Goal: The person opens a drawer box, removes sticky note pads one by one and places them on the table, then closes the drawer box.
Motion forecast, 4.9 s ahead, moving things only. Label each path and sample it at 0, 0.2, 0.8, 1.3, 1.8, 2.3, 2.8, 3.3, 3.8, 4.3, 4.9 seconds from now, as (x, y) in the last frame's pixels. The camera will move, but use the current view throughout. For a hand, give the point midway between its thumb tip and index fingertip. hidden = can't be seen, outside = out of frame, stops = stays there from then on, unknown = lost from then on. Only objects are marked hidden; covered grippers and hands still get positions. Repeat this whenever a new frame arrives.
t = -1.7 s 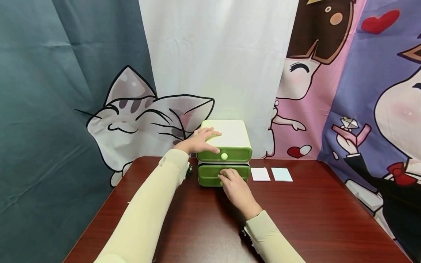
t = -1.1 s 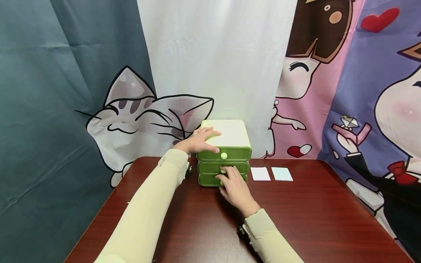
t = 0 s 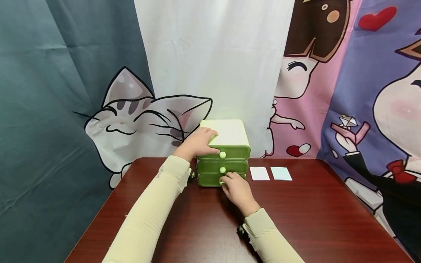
green plastic drawer with round knob: (222, 180) (222, 181) (222, 180) (222, 182) (222, 185) (222, 192) (223, 198) (224, 202) stops
right hand: (222, 184) (221, 185) (220, 186) (219, 185) (219, 189) (221, 199) (221, 205) (222, 209) (220, 213) (226, 194) (225, 195)

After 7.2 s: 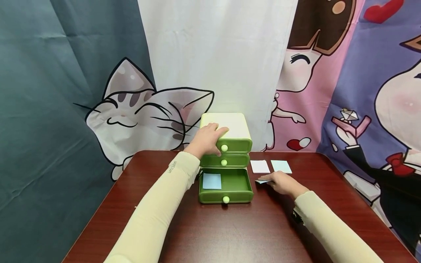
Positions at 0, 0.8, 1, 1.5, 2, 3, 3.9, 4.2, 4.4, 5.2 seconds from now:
light blue sticky note pad: (212, 181) (212, 181) (212, 181) (212, 181) (212, 181) (212, 181) (212, 182) (212, 178) (212, 178) (224, 175)
right hand: (264, 183) (263, 193) (262, 191) (262, 190) (258, 180) (213, 188) (216, 189) (217, 186) (217, 185) (230, 178)

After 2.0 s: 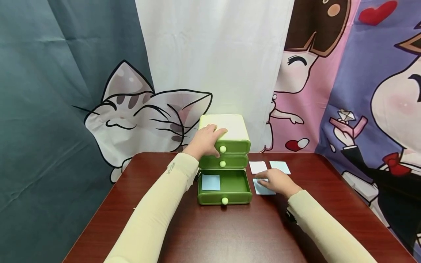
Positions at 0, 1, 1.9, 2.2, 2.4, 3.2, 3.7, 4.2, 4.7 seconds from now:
light blue sticky note pad: (210, 183) (210, 183) (210, 183) (211, 179) (210, 179) (222, 176) (238, 171) (262, 170) (279, 175)
right hand: (257, 181) (212, 189) (215, 190) (215, 187) (216, 186) (228, 179) (243, 171) (268, 170) (285, 176)

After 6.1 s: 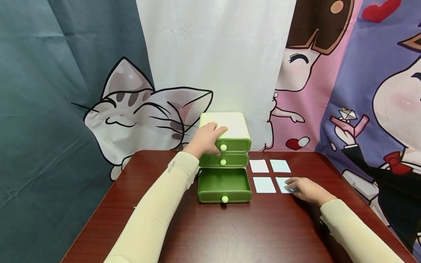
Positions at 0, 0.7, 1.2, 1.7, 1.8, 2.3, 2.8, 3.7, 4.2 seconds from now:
green plastic drawer with round knob: (225, 196) (225, 196) (225, 196) (225, 196) (225, 195) (224, 191) (223, 181) (223, 173) (223, 173)
right hand: (290, 191) (266, 171) (225, 197) (222, 210) (222, 211) (223, 206) (221, 193) (222, 184) (222, 184)

